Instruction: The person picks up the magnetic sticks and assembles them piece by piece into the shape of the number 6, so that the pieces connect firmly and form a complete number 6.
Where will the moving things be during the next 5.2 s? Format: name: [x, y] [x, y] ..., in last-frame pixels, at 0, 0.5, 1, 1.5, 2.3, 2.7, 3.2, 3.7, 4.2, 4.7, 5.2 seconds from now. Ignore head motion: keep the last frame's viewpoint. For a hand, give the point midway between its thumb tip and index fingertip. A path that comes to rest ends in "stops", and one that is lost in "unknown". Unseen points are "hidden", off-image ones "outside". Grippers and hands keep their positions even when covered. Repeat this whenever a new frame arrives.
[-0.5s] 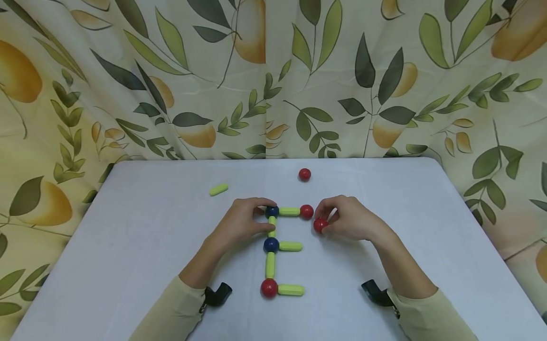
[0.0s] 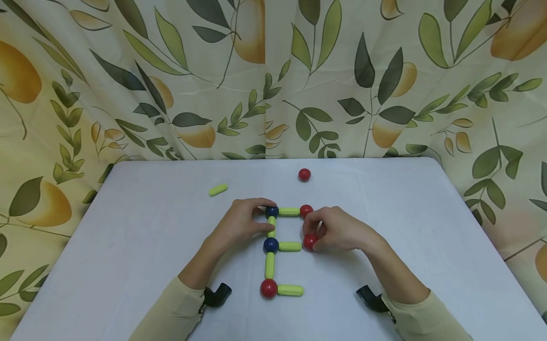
right hand: [318, 242] [316, 243] [317, 243] [317, 243] [320, 242] [320, 242] [322, 233] [320, 206] stops

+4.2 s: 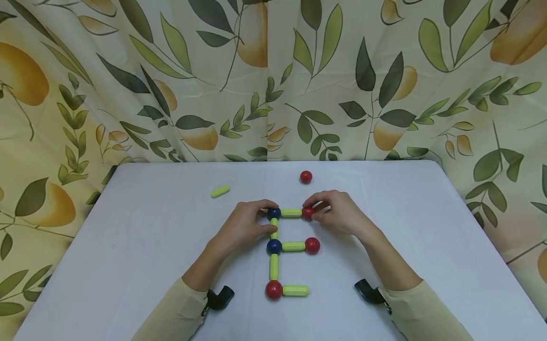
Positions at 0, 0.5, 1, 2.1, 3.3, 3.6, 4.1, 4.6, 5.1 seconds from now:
lime green magnetic stick: [220, 191] [220, 191] [220, 191] [223, 193] [239, 201] [242, 206] [259, 214] [282, 233] [299, 255]
left hand: [288, 219] [288, 219] [286, 217] [234, 194] [252, 200] [255, 205] [273, 215] [296, 234] [311, 254]

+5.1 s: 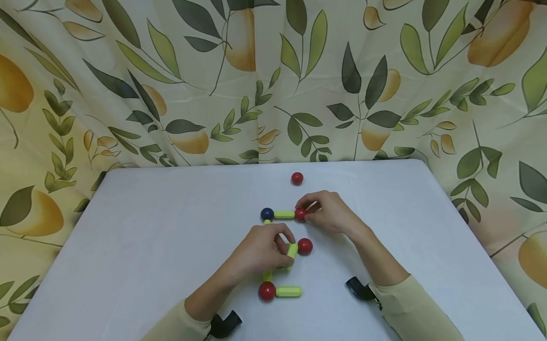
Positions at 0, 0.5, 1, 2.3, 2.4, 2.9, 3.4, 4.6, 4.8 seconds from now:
lime green magnetic stick: [291, 255] [300, 265] [305, 268] stops
left hand: [303, 254] [310, 264] [313, 264] [315, 262] [315, 262] [298, 245] [273, 219] [279, 221] [279, 221]

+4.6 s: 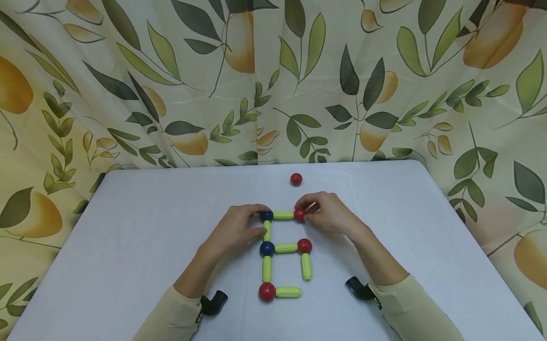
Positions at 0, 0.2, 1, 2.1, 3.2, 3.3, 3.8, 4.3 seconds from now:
red magnetic ball: [296, 179] [296, 179] [296, 180] [303, 194] [318, 223] [318, 227] [317, 251] [316, 272]
right hand: [310, 213] [311, 209] [306, 177] [313, 193] [327, 223] [327, 227] [325, 250] [324, 272]

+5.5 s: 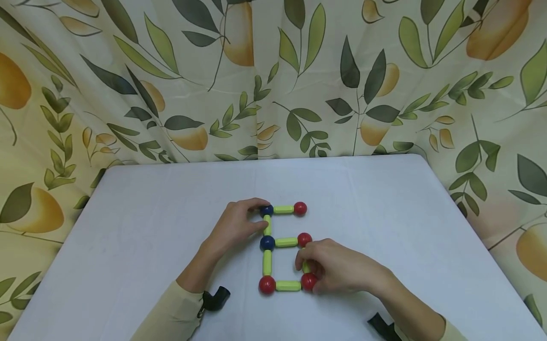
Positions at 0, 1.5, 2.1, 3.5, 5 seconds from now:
left hand: [279, 215] [279, 215] [279, 216] [290, 289] [287, 283]
right hand: [313, 281] [315, 262] stops

